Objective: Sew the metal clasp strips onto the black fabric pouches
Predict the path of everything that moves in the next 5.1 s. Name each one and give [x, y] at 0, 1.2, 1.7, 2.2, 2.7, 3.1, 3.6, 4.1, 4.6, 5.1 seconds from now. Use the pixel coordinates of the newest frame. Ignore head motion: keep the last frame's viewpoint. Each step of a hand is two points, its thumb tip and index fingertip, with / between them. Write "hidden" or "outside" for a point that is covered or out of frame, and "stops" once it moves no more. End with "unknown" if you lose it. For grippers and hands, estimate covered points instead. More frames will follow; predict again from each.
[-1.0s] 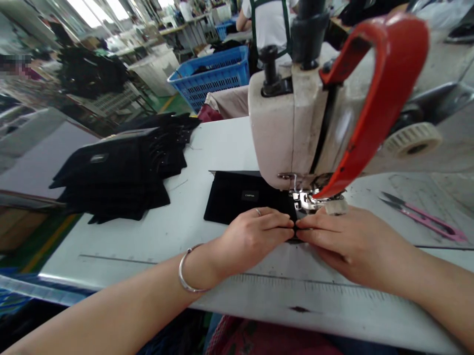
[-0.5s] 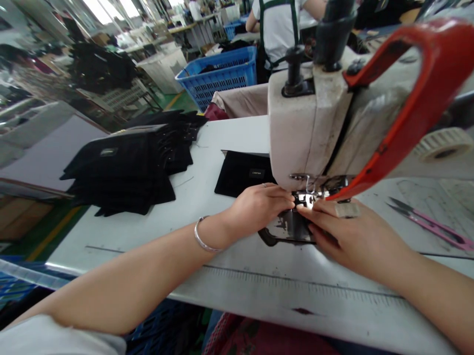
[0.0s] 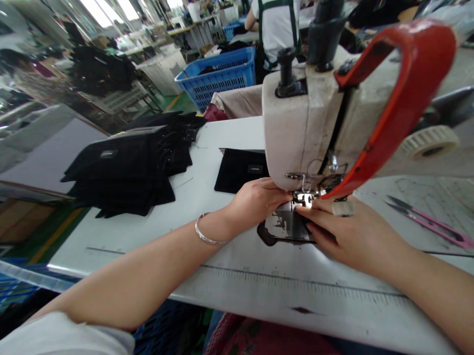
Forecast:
black fabric pouch with clasp strip: [252, 171] [265, 264] [264, 251] [260, 242] [265, 244] [267, 244] stops
left hand: [289, 198]/[292, 201] [286, 215]/[301, 206] [246, 240]/[234, 232] [237, 230]/[240, 238] [291, 321]/[305, 310] [288, 319]/[305, 321] [289, 316]/[303, 317] [288, 327]/[303, 315] [289, 344]/[304, 324] [296, 260]/[308, 242]
right hand: [310, 223]/[298, 211] [316, 228]/[298, 222] [310, 229]/[306, 219] [290, 233]/[295, 234] [317, 340]/[313, 344] [308, 332]/[299, 332] [318, 333]/[307, 325] [321, 338]/[312, 332] [317, 335]/[304, 323] [323, 331]/[299, 320]

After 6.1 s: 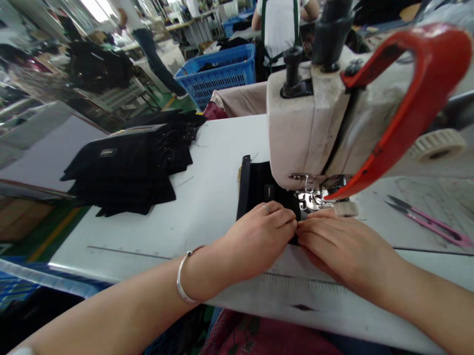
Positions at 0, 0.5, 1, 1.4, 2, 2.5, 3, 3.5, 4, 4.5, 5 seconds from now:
black fabric pouch with clasp strip: [267, 195] [268, 194] [269, 194] [264, 183] [260, 165] [257, 164] [256, 240] [261, 241] [259, 226] [257, 218] [255, 219]
left hand: [295, 239]/[300, 233] [296, 229]/[299, 229] [296, 234]/[302, 237] [286, 223]/[299, 226] [289, 196]/[293, 203] [288, 196]/[292, 202] [283, 213]/[291, 205] [284, 222]/[300, 216] [297, 232]/[303, 215] [295, 253]/[299, 239] [300, 257]/[302, 243]
right hand: [304, 243]/[299, 242] [314, 245]/[303, 242] [315, 247]/[303, 245] [310, 241]/[299, 228] [308, 225]/[298, 208] [306, 227]/[298, 208] [313, 230]/[296, 216] [319, 236]/[303, 227] [324, 231]/[300, 218] [318, 236]/[303, 234] [312, 250]/[307, 244]

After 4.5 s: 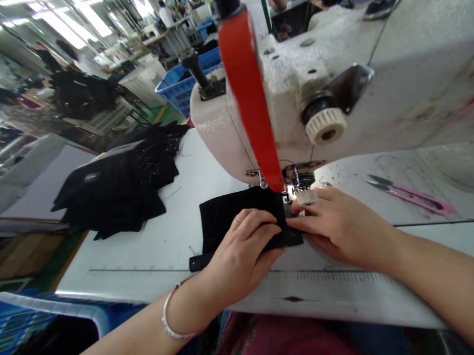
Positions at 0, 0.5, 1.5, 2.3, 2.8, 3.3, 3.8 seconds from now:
black fabric pouch with clasp strip: [241, 219] [239, 220] [232, 196] [230, 169] [229, 186] stops
left hand: [281, 247]/[284, 233] [286, 250]/[287, 237] [281, 216]/[284, 208] [272, 207]/[276, 198] [275, 209]/[280, 209] [277, 208]/[282, 210] [278, 202]/[281, 205]
right hand: [302, 227]/[289, 227] [296, 242]/[293, 236] [292, 218]/[287, 210] [293, 211]/[299, 206] [294, 208]/[291, 205] [293, 208]/[288, 209] [295, 206]/[287, 206]

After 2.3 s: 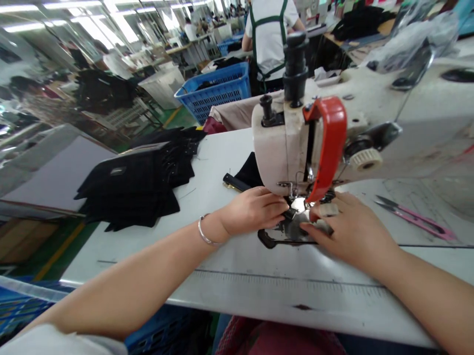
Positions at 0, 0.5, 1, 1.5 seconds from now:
black fabric pouch with clasp strip: [249, 177] [246, 192] stops
left hand: [285, 216]/[288, 208] [288, 218]/[293, 219] [290, 218]/[294, 220] [291, 212]/[293, 215]
right hand: [305, 221]/[310, 218] [306, 219]/[303, 216] [304, 219]/[299, 219] [307, 217]/[298, 217]

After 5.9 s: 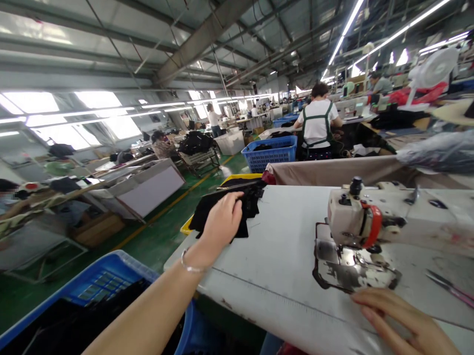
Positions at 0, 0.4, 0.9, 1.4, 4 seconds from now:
black fabric pouch with clasp strip: [221, 205] [309, 301] outside outside [297, 268]
left hand: [242, 206]/[247, 197] [321, 337]/[313, 282] [347, 353]/[329, 292] [336, 325]/[324, 304] [322, 260]/[326, 255]
right hand: [365, 318]/[354, 301] [319, 311]/[317, 302] [353, 333]/[363, 351] [354, 338]/outside unknown

